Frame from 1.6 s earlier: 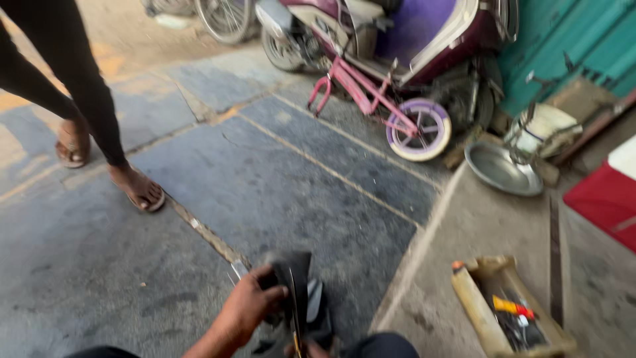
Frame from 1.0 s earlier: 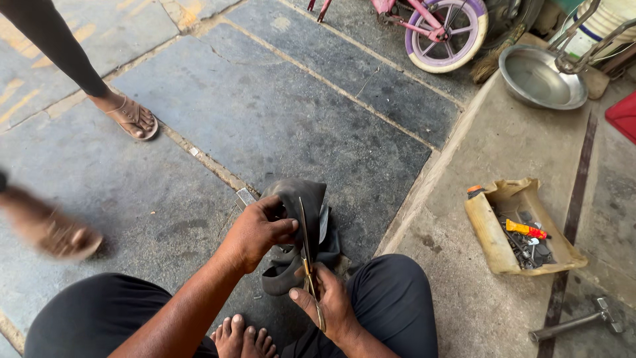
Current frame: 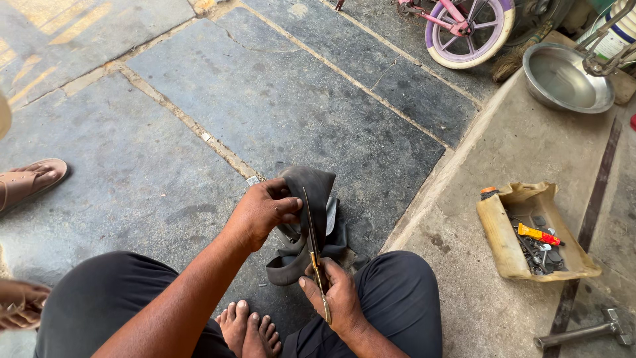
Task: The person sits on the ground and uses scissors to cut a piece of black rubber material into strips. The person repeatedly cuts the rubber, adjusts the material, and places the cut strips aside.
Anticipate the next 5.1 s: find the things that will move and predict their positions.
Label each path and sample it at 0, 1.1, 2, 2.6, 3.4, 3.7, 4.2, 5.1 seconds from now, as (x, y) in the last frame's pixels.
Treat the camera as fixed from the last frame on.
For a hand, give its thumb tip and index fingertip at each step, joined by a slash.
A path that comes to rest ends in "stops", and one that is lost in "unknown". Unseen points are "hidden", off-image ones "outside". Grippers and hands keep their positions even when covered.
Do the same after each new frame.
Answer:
left hand: (299, 201)/(301, 190) (298, 202)/(302, 191) (303, 214)/(306, 193) (299, 205)/(306, 186) (300, 208)/(304, 190) (305, 212)/(309, 194) (298, 200)/(307, 192) (300, 201)/(307, 190)

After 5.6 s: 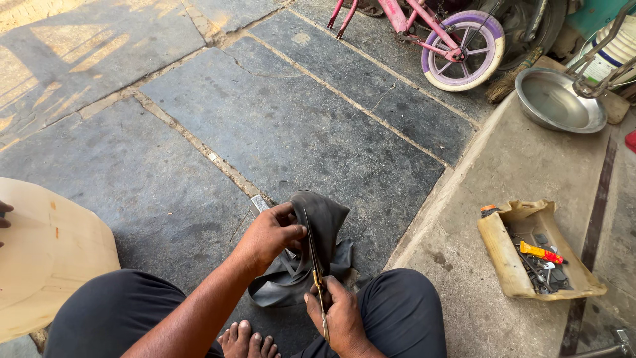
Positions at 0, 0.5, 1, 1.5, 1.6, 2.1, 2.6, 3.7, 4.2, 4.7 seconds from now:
left hand: (304, 228)/(310, 219) (307, 235)/(310, 213) (304, 229)/(307, 204) (301, 223)/(307, 204) (301, 221)/(307, 202) (302, 225)/(305, 199) (307, 232)/(308, 198) (301, 223)/(305, 199) (301, 226)/(305, 202) (305, 232)/(309, 203)

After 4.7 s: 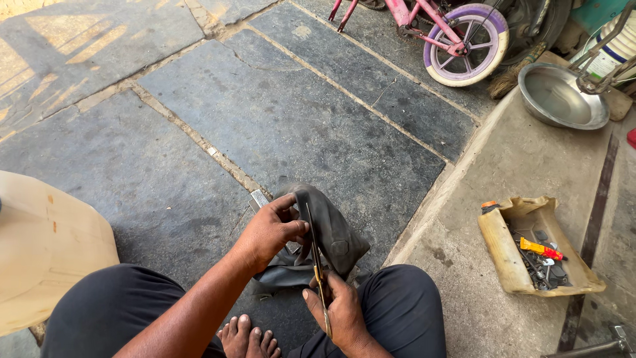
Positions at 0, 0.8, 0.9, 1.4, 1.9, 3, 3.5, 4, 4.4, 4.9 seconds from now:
black rubber inner tube piece: (324, 239) (324, 238) (324, 238) (323, 241) (320, 239) (315, 238) (313, 239) (307, 235) (311, 241) (311, 244)

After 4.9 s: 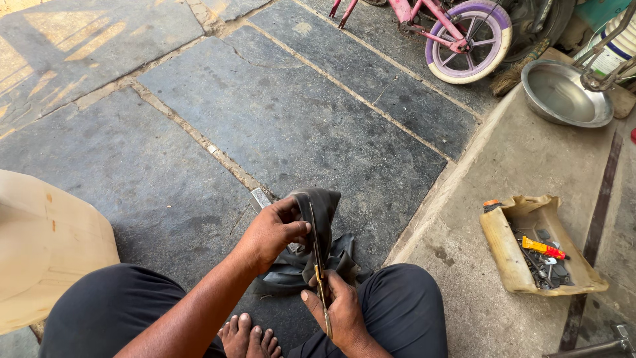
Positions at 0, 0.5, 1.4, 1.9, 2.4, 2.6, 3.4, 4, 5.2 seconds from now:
left hand: (308, 227)/(316, 207) (303, 216)/(308, 203) (307, 225)/(313, 208) (304, 217)/(308, 203) (307, 224)/(310, 205) (304, 218)/(307, 204) (303, 214)/(306, 217) (311, 224)/(314, 225) (301, 209)/(309, 214)

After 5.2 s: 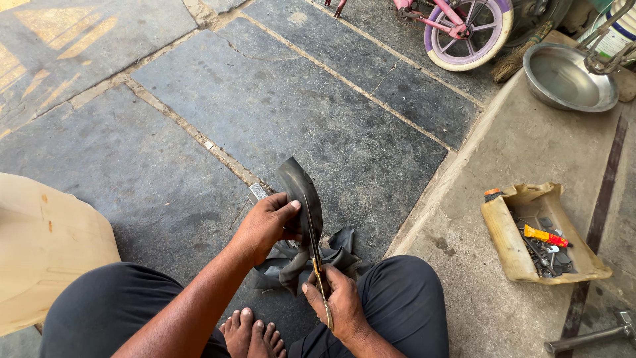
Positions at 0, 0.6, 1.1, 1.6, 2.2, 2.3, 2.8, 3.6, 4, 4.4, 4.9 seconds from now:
black rubber inner tube piece: (308, 229) (308, 234) (303, 237) (302, 241) (303, 245) (302, 245) (302, 246) (299, 254) (299, 260) (298, 261) (300, 266)
left hand: (296, 202)/(305, 207) (302, 207)/(308, 210) (295, 202)/(301, 200) (296, 202)/(303, 204) (295, 202)/(301, 208) (295, 201)/(300, 207) (293, 198)/(297, 204) (294, 200)/(295, 210) (303, 212)/(302, 220) (300, 211)/(299, 218) (308, 219)/(306, 228)

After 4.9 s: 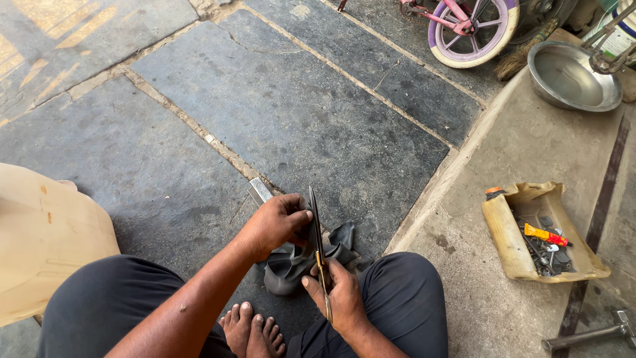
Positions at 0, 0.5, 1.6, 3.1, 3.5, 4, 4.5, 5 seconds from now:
brass-handled scissors: (319, 257) (317, 256) (454, 255) hidden hidden (464, 335) stops
black rubber inner tube piece: (302, 259) (302, 259) (318, 283) stops
narrow black rubber strip: (298, 240) (298, 241) (295, 229) (287, 250) (393, 227) (363, 236) (444, 261) outside
left hand: (311, 212)/(309, 220) (309, 210)/(306, 219) (297, 203)/(295, 207) (203, 158)/(207, 142) (339, 274)/(340, 260) (361, 250)/(353, 253) (355, 235)/(355, 211) (329, 255)/(323, 248)
right hand: (303, 277)/(315, 276) (304, 278)/(314, 277) (446, 275)/(468, 266) (386, 215)/(381, 217) (502, 199)/(473, 183) (350, 254)/(364, 204) (428, 269)/(429, 259) outside

